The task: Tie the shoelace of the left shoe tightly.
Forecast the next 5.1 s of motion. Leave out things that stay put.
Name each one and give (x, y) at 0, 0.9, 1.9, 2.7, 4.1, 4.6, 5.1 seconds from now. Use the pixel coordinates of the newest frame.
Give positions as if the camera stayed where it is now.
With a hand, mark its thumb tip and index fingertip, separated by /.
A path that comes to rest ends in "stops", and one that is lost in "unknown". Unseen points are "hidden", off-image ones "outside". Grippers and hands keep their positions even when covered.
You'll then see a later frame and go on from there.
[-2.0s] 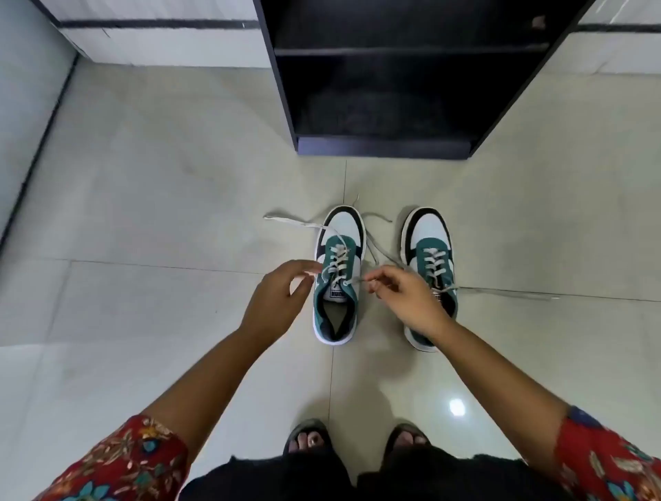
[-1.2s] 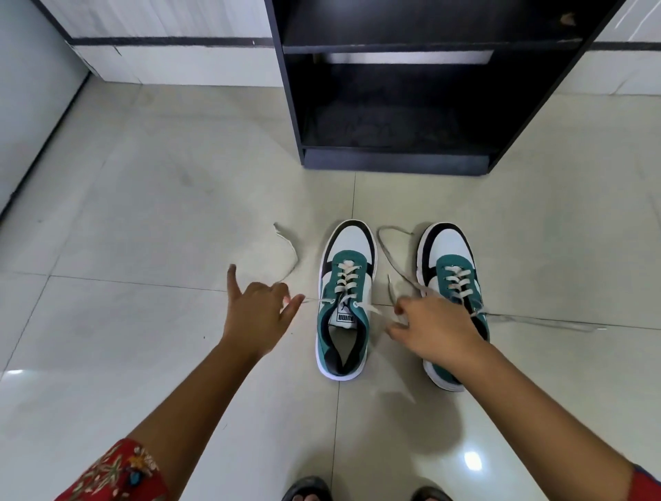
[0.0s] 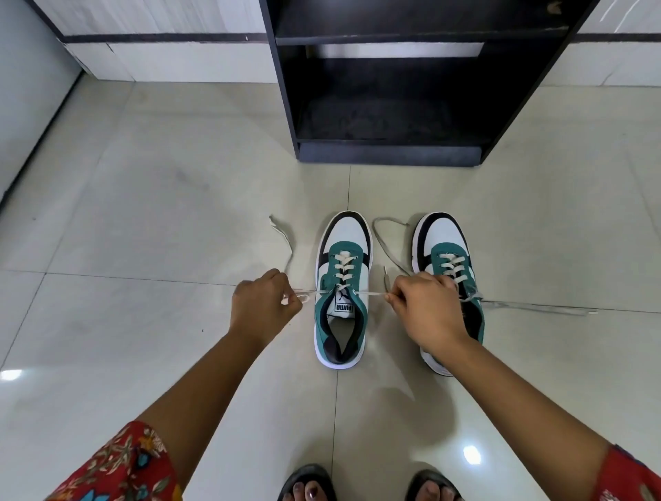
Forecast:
off-white shoelace: (342, 287) (342, 282) (338, 272) (337, 275) (341, 289) stops
left hand: (292, 299)/(286, 302) (318, 265)/(317, 293) (330, 269)/(335, 285) (319, 262)/(311, 275) (322, 288)/(328, 282) (310, 284)/(314, 288) (301, 259)/(314, 278)
right hand: (387, 289)/(395, 295) (354, 276)/(358, 298) (330, 286)/(338, 299) (351, 270)/(364, 286) (359, 294)/(355, 290) (367, 295)/(368, 299) (372, 267)/(356, 289)

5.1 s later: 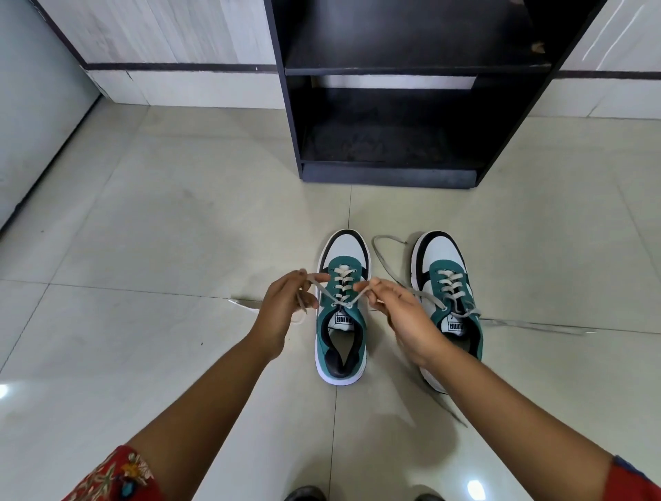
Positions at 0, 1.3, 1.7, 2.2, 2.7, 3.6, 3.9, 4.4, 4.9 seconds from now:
off-white shoelace: (343, 302) (341, 281) (344, 284) (345, 289) (345, 289) (343, 305) stops
left hand: (303, 272)/(316, 290) (335, 279)/(340, 283) (337, 290)/(330, 289) (332, 290)/(326, 286) (334, 286)/(329, 288) (288, 285)/(280, 292) (287, 284)/(277, 291) (292, 292)/(289, 300) (312, 294)/(311, 301)
right hand: (372, 280)/(357, 301) (347, 279)/(347, 279) (357, 271)/(353, 276) (356, 264)/(356, 286) (352, 293)/(354, 298) (382, 288)/(384, 302) (374, 290)/(380, 300) (377, 297)/(383, 306) (361, 314)/(361, 285)

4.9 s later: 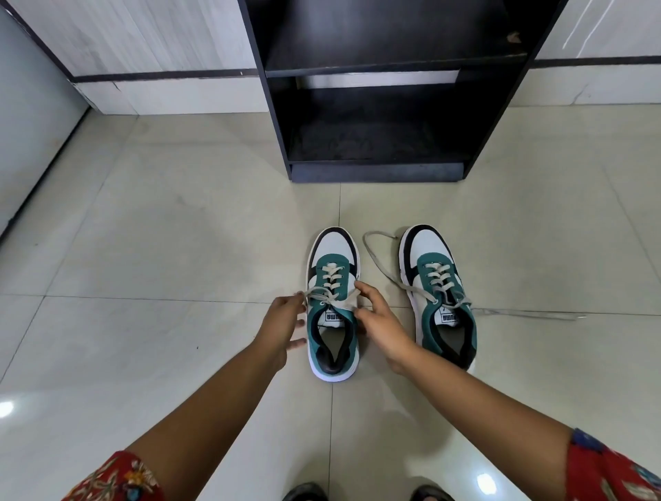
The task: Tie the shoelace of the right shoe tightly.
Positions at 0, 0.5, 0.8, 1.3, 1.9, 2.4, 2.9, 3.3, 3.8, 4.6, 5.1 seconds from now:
off-white shoelace: (442, 290) (442, 290) (443, 297) (441, 297) (441, 303) (449, 284) (449, 280) (445, 278) (442, 275) (440, 293) (445, 296)
left hand: (302, 292)/(303, 299) (405, 293)/(416, 281) (429, 298)/(425, 293) (406, 288)/(402, 289) (375, 285)/(371, 290) (439, 280)/(445, 269) (438, 286)/(449, 278) (430, 273)/(444, 261) (435, 276)/(443, 268) (418, 301)/(425, 279) (423, 298)/(422, 296)
right hand: (351, 309)/(351, 281) (490, 314)/(478, 286) (472, 318)/(462, 304) (482, 307)/(481, 312) (493, 321)/(497, 332) (477, 290)/(476, 278) (457, 298)/(453, 299) (468, 299)/(448, 287) (449, 285)/(449, 288) (489, 327)/(482, 307) (463, 309)/(470, 316)

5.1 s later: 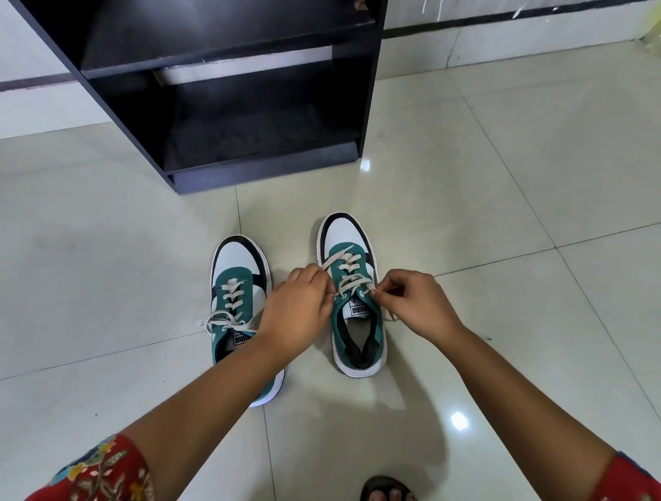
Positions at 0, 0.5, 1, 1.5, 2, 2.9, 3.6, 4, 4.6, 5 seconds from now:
left hand: (331, 293)/(330, 290) (335, 300)/(333, 294) (329, 295)/(326, 291) (324, 297)/(316, 296) (312, 258)/(325, 277) (348, 270)/(352, 271) (335, 281)/(348, 282) (334, 276)/(348, 281) (342, 288)/(326, 282) (327, 278)/(336, 279)
right hand: (371, 293)/(378, 299) (379, 300)/(371, 286) (373, 288)/(375, 290) (384, 293)/(386, 301) (381, 266)/(370, 286) (356, 278)/(351, 264) (355, 279)/(348, 285) (356, 277)/(351, 284) (365, 267)/(369, 294) (383, 293)/(373, 301)

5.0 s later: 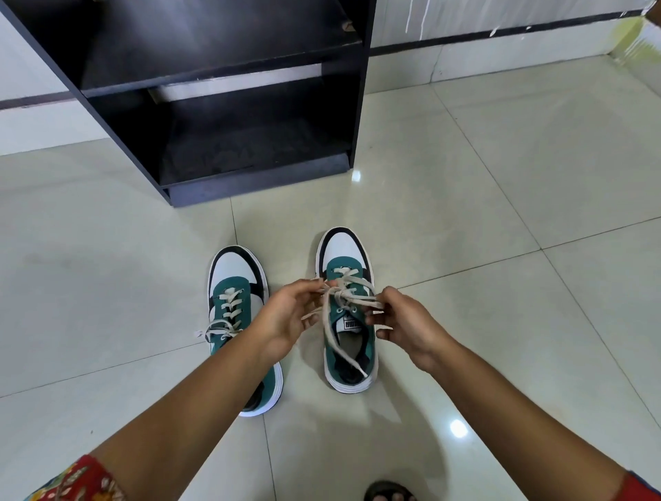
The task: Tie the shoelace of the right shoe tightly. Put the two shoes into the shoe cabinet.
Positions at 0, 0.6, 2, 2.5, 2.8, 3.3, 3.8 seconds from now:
teal, white and black sneaker: (236, 326) (236, 326) (236, 326) (236, 333) (236, 328) outside outside
teal, white and black sneaker: (347, 310) (347, 310) (347, 310) (345, 319) (331, 309) outside hidden
off-white shoelace: (225, 330) (225, 330) (225, 330) (225, 330) (227, 320) outside outside
off-white shoelace: (342, 294) (350, 311) (352, 311) (352, 311) (342, 292) (302, 17) outside
left hand: (323, 284)/(332, 284) (327, 287)/(313, 298) (323, 327)/(310, 322) (273, 418)/(254, 370) (247, 392)/(234, 388) outside unknown
right hand: (378, 297)/(369, 305) (382, 287)/(383, 293) (392, 297)/(389, 288) (358, 387)/(364, 343) (339, 356)/(343, 331) (344, 179)/(362, 132) outside

